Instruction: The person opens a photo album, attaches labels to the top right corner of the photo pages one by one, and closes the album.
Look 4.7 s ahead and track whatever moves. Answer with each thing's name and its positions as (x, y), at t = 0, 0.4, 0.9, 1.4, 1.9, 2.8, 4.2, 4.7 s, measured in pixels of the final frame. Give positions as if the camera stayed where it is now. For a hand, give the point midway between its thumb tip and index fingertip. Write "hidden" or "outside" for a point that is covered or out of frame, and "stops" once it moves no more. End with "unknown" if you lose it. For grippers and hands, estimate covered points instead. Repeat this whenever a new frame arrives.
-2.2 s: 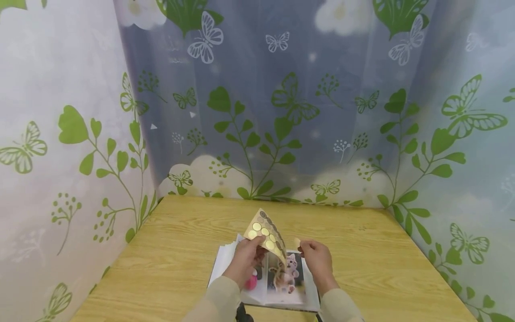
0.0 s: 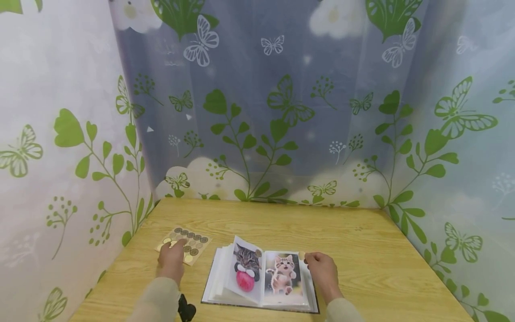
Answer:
left hand: (181, 237) (208, 229) (247, 231) (271, 258) (275, 277) stops
right hand: (304, 251) (304, 251) (304, 253) (303, 253) (302, 251) (299, 246) (292, 251) (290, 256)

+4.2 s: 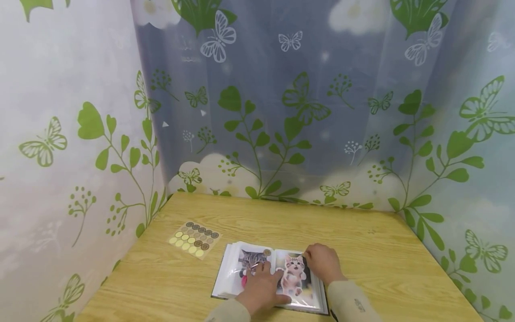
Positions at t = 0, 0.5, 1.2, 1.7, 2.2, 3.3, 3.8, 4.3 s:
right hand: (303, 251) (301, 256) (296, 261) (296, 262) (292, 259) (289, 262) (292, 265) (297, 264)

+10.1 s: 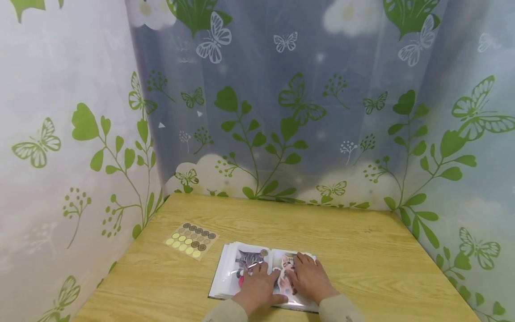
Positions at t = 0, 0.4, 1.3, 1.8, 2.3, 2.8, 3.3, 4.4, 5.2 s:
photo album with cat pictures: (270, 279) (270, 279) (270, 279) (270, 279) (262, 272) stops
right hand: (289, 259) (289, 259) (293, 262) (300, 265) stops

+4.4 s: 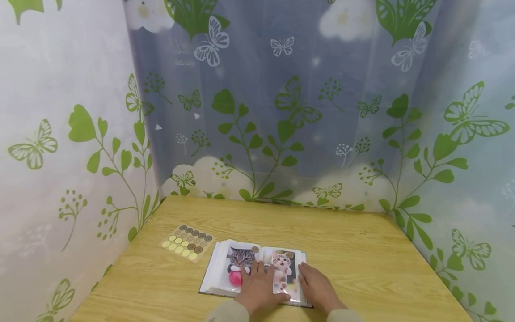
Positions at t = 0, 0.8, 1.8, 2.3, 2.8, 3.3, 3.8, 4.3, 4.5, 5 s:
photo album with cat pictures: (259, 274) (259, 274) (259, 273) (259, 273) (259, 273) (263, 274) (267, 275) (271, 275) stops
left hand: (279, 274) (277, 276) (273, 276) (271, 274) (261, 261) (246, 257) (235, 266) (235, 270) (235, 271) (234, 275)

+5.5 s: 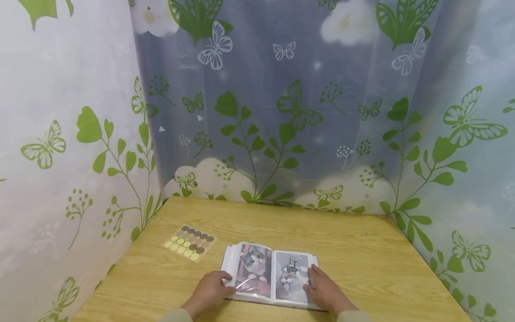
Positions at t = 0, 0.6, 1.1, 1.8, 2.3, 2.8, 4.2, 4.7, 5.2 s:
sheet of round stickers: (190, 243) (190, 243) (190, 243) (190, 243) (190, 243) (191, 243) (192, 244) (197, 241) (205, 239)
left hand: (234, 278) (233, 277) (231, 271) (207, 251) (191, 237) (187, 236) (192, 244) (193, 241) (198, 234)

